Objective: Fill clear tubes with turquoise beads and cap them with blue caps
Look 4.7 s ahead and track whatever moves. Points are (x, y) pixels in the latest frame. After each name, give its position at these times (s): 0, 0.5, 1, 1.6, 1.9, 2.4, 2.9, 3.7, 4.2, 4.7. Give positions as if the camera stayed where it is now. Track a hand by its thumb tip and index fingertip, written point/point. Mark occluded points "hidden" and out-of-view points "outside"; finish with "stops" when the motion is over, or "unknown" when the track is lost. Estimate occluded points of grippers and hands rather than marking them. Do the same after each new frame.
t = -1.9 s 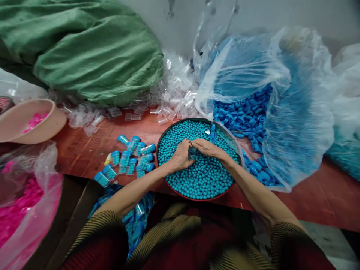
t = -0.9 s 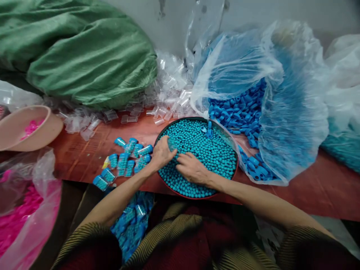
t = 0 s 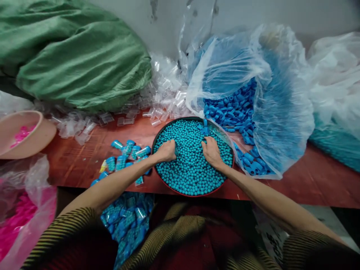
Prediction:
clear tube with turquoise beads: (176, 150) (179, 149) (179, 150) (184, 149) (185, 149) (183, 150) (192, 156) (191, 156) (184, 156) (184, 160)
left hand: (173, 156)/(174, 147) (180, 152)/(179, 145) (187, 149)/(187, 137) (188, 152)/(185, 146) (189, 152)/(187, 148) (183, 158)/(183, 150) (184, 161)/(188, 152) (191, 159)/(193, 149) (188, 157)/(187, 151) (190, 158)/(189, 154)
right hand: (203, 141)/(202, 138) (193, 129)/(188, 134) (179, 141)/(177, 134) (194, 127)/(198, 123) (202, 137)/(201, 134) (203, 147)/(200, 144) (197, 155)/(196, 154) (192, 156)/(193, 155) (196, 147)/(195, 148) (201, 147)/(196, 140)

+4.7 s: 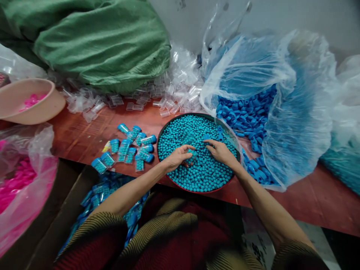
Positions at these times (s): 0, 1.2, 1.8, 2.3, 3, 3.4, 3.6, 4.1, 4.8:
clear tube with turquoise beads: (189, 155) (191, 154) (190, 155) (190, 156) (189, 158) (162, 149) (142, 141) hidden hidden
blue cap: (208, 144) (193, 149) (192, 152) (192, 152) (189, 153) (166, 147) hidden hidden hidden
blue cap: hidden hidden hidden hidden hidden (220, 135) (219, 132) (209, 148) (195, 141)
left hand: (196, 154)/(194, 150) (193, 155)/(193, 148) (193, 156)/(194, 148) (193, 155)/(193, 148) (194, 155)/(194, 152) (166, 150)/(166, 144) (148, 141)/(147, 135) (191, 145)/(190, 139) (189, 145)/(191, 143)
right hand: (207, 145)/(203, 138) (198, 150)/(192, 146) (196, 156)/(189, 154) (200, 152)/(196, 143) (181, 169)/(187, 147) (188, 158)/(189, 145) (215, 136)/(218, 131) (216, 147)/(205, 142) (199, 144)/(195, 137)

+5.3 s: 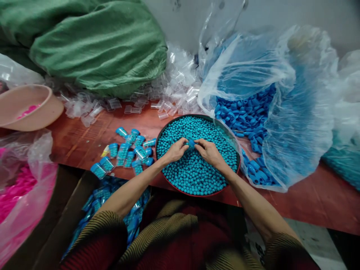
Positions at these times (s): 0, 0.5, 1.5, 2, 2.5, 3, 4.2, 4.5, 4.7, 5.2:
clear tube with turquoise beads: (188, 146) (189, 147) (189, 149) (187, 156) (142, 140) hidden hidden hidden hidden hidden
blue cap: (191, 143) (191, 143) (190, 145) (187, 151) (145, 137) hidden hidden hidden hidden hidden
left hand: (188, 146)/(189, 145) (192, 149)/(192, 137) (192, 152)/(192, 139) (190, 153)/(190, 149) (149, 140)/(147, 132) (187, 142)/(186, 134) (188, 143)/(188, 139) (188, 144)/(187, 142) (188, 146)/(188, 143) (190, 147)/(189, 146)
right hand: (196, 145)/(192, 143) (195, 145)/(190, 145) (190, 154)/(189, 140) (178, 165)/(185, 145) (222, 153)/(216, 149) (233, 146)/(234, 133) (229, 134)/(220, 126) (220, 136)/(223, 138) (209, 142)/(209, 136) (195, 144)/(191, 139)

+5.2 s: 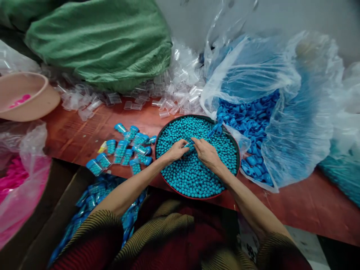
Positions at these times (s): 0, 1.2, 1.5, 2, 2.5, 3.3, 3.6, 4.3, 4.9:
clear tube with turquoise beads: (188, 146) (189, 151) (187, 153) (190, 154) (183, 155) (139, 138) stops
blue cap: (192, 142) (191, 148) (189, 149) (190, 149) (183, 150) (146, 137) stops
blue cap: hidden hidden hidden hidden hidden hidden (204, 137) (194, 138) (193, 141)
left hand: (190, 148)/(189, 147) (193, 153)/(194, 143) (192, 151)/(192, 145) (192, 152)/(194, 141) (187, 152)/(187, 149) (190, 141)/(188, 136) (191, 141)/(190, 139) (192, 143)/(193, 137) (194, 147)/(194, 134)
right hand: (195, 145)/(191, 140) (195, 150)/(192, 150) (196, 155)/(191, 150) (184, 163)/(189, 143) (178, 167)/(182, 147) (204, 146)/(204, 146) (207, 138)/(203, 135) (197, 139)/(194, 138) (197, 143)/(193, 143)

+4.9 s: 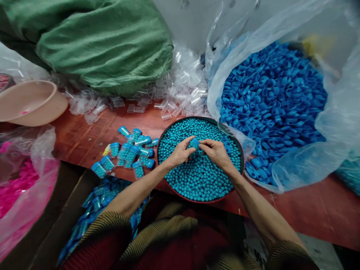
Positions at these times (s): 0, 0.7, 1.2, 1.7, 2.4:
clear tube with turquoise beads: (192, 147) (192, 152) (190, 154) (193, 155) (186, 153)
blue cap: (195, 143) (195, 148) (192, 150) (195, 149) (187, 149)
left hand: (196, 149)/(196, 137) (198, 156)/(197, 141) (197, 157)/(196, 147) (195, 156)/(197, 142) (187, 152)/(189, 146)
right hand: (199, 146)/(195, 145) (199, 150)/(196, 149) (201, 157)/(195, 154) (187, 163)/(192, 140) (185, 164)/(188, 142)

